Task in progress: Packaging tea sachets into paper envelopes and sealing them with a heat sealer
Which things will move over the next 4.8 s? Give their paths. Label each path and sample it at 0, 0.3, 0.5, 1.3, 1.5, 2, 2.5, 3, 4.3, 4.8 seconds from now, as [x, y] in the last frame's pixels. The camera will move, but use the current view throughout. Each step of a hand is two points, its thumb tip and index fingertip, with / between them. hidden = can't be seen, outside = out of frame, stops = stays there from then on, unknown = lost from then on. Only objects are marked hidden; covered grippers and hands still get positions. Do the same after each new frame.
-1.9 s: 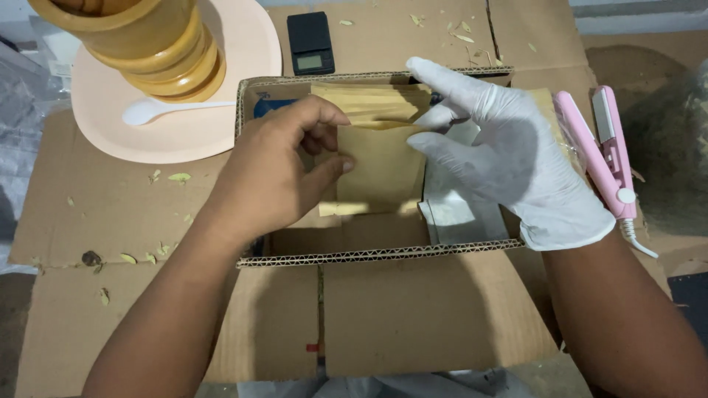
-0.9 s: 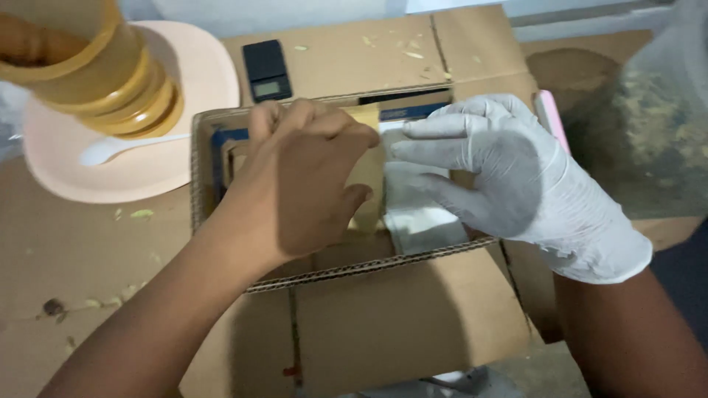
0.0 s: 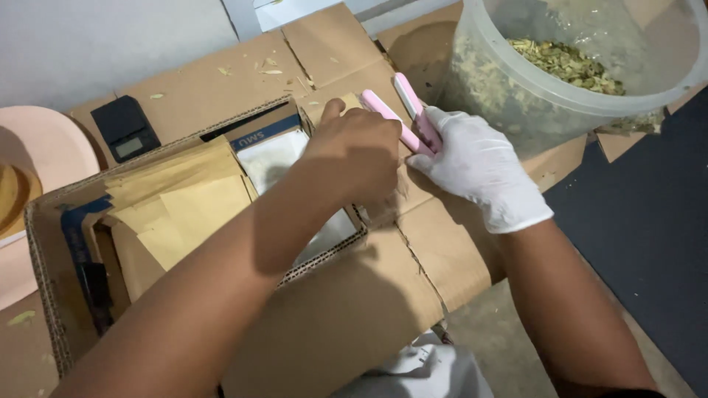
pink heat sealer: [410, 121] [416, 121] [424, 113] [185, 200] [186, 172] [187, 182] [198, 184] [179, 195] [168, 225] [168, 227]
brown paper envelope: [210, 219] [210, 219] [210, 219] [210, 219] [210, 219] [210, 219] [210, 219] [199, 246] stops
left hand: [388, 169]/[389, 159] [404, 176]/[403, 139] [364, 173]/[391, 80] [192, 235]/[135, 184] [200, 232]/[167, 184] [203, 228]/[173, 192] [197, 229]/[165, 200] [173, 240]/[146, 212] [180, 247]/[126, 221] [184, 250]/[125, 221]
right hand: [412, 164]/[421, 118] [421, 154]/[434, 107] [434, 140]/[432, 112] [233, 204]/[206, 155] [233, 182]/[225, 150] [238, 180]/[205, 139] [247, 182]/[207, 140] [233, 189]/[197, 150] [223, 220]/[200, 184] [219, 220]/[202, 186]

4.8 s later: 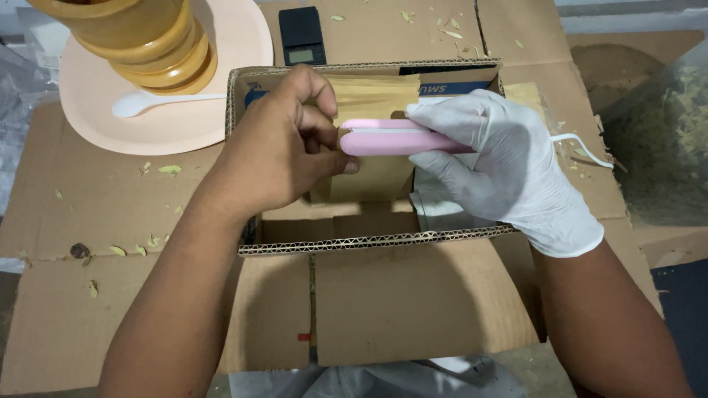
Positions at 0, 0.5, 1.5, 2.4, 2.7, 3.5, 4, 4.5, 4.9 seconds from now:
left hand: [357, 168]/[328, 118] [372, 161]/[376, 125] [367, 174]/[363, 112] [352, 175]/[365, 136] [357, 171]/[361, 141] [366, 176]/[314, 169] [364, 176]/[319, 169] [380, 159]/[348, 149] [378, 160]/[346, 151]
right hand: [412, 153]/[412, 114] [422, 153]/[410, 114] [410, 139]/[443, 160] [402, 142]/[417, 146] [407, 137]/[428, 148] stops

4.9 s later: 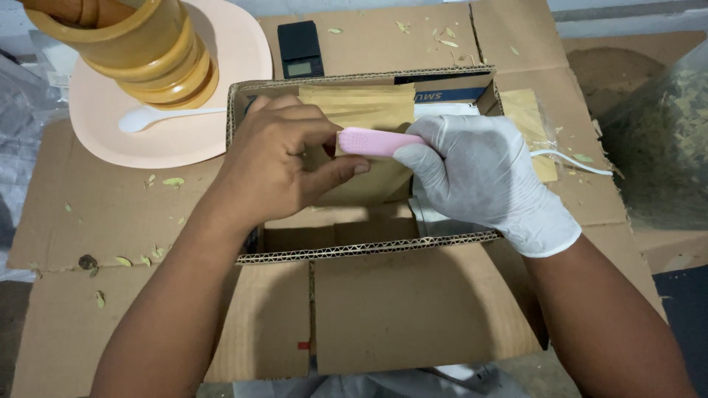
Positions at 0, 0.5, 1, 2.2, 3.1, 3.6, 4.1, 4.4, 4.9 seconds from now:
left hand: [371, 170]/[340, 161] [360, 181]/[311, 175] [357, 174]/[312, 172] [358, 177]/[313, 172] [360, 175]/[307, 170] [359, 175]/[318, 170] [359, 176]/[320, 170] [360, 177]/[316, 173] [357, 177]/[324, 172]
right hand: [398, 150]/[421, 157] [398, 150]/[418, 155] [398, 150]/[417, 155] [399, 149]/[408, 147] [399, 144]/[426, 159] [398, 145]/[420, 158] stops

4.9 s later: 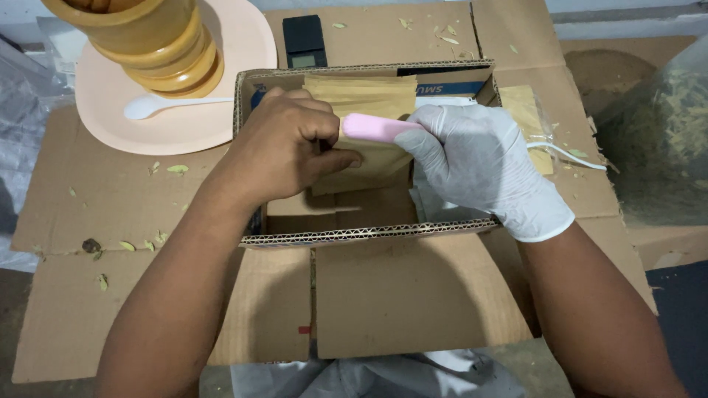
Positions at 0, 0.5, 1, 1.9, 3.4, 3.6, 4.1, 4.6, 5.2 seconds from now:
pink heat sealer: [400, 132] [401, 131] [402, 131] [402, 132] [401, 131] [401, 131] [401, 115] [391, 114] [395, 122]
left hand: [360, 165]/[327, 159] [361, 165]/[327, 158] [362, 165]/[327, 158] [364, 165]/[311, 156] [364, 162]/[313, 155] [363, 164]/[315, 154] [367, 165]/[343, 92] [352, 153]/[349, 110] [356, 158]/[348, 123]
right hand: [400, 133]/[422, 146] [401, 133]/[419, 145] [399, 134]/[418, 146] [404, 134]/[431, 152] [395, 134]/[431, 151] [395, 134]/[428, 152] [399, 116]/[437, 129] [388, 116]/[420, 134] [389, 122]/[421, 134]

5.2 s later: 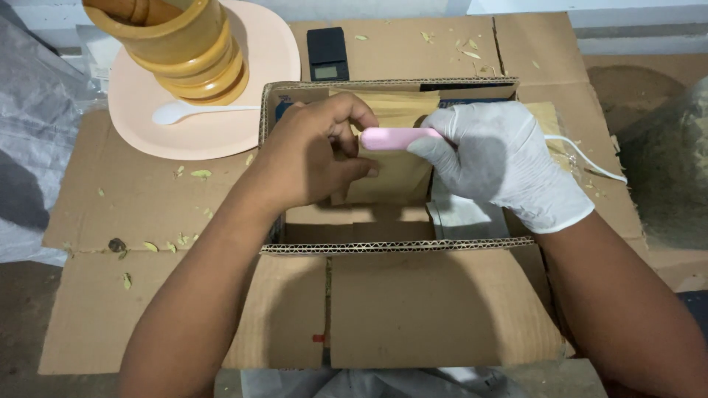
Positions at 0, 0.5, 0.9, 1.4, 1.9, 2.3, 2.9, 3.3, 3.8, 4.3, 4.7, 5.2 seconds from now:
pink heat sealer: [418, 138] [447, 97] [506, 123] [616, 147] [631, 154] [650, 152] [646, 156] [668, 160] [610, 188] stops
brown paper envelope: [393, 172] [383, 161] [391, 153] [391, 153] [391, 153] [391, 153] [391, 153] [391, 153] [391, 153] [391, 153] [391, 153] [391, 173]
left hand: [377, 172]/[371, 139] [366, 170]/[372, 105] [408, 185]/[411, 102] [544, 147]/[562, 96] [578, 154]/[592, 109] [604, 142]/[599, 131] [587, 137]/[577, 158] [579, 143]/[569, 164] [554, 141]/[517, 165] [371, 159]/[375, 124] [369, 178]/[363, 124] [368, 169]/[363, 119]
right hand: [412, 139]/[443, 151] [442, 141]/[453, 94] [474, 167]/[500, 106] [549, 156]/[601, 159] [559, 164]/[635, 184] [581, 167]/[644, 194] [599, 166]/[631, 191] [636, 160]/[639, 153] [599, 159]/[601, 133] [430, 152]/[423, 121] [407, 168]/[396, 115] [408, 163]/[414, 120]

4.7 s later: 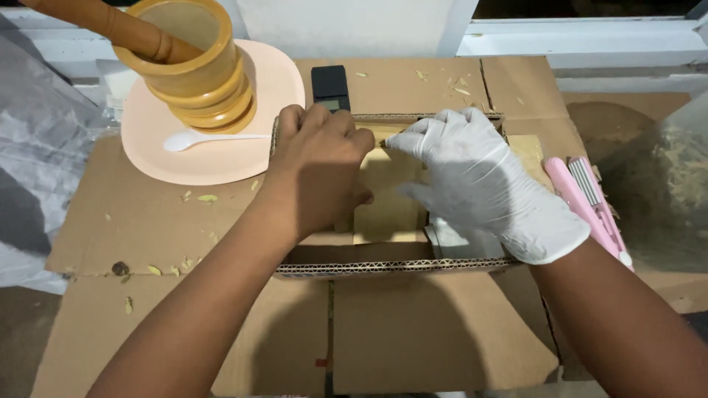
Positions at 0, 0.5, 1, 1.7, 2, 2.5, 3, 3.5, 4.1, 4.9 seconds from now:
brown paper envelope: [386, 196] [388, 197] [388, 197] [392, 177] [405, 147] [386, 203] [377, 199] [376, 196] stops
left hand: [367, 201]/[361, 151] [366, 193]/[361, 146] [357, 189]/[356, 146] [375, 178]/[364, 131] [365, 183]/[350, 149] [353, 190]/[367, 182] [349, 206]/[352, 181] [331, 180]/[340, 181] [322, 189]/[328, 183] [330, 190]/[328, 192]
right hand: [403, 192]/[392, 143] [404, 187]/[409, 148] [400, 209]/[411, 124] [417, 165]/[411, 112] [436, 155]/[444, 96] [399, 206]/[396, 168] [396, 208]/[411, 175] [395, 204]/[419, 173] [401, 207]/[424, 170] [413, 199]/[431, 168]

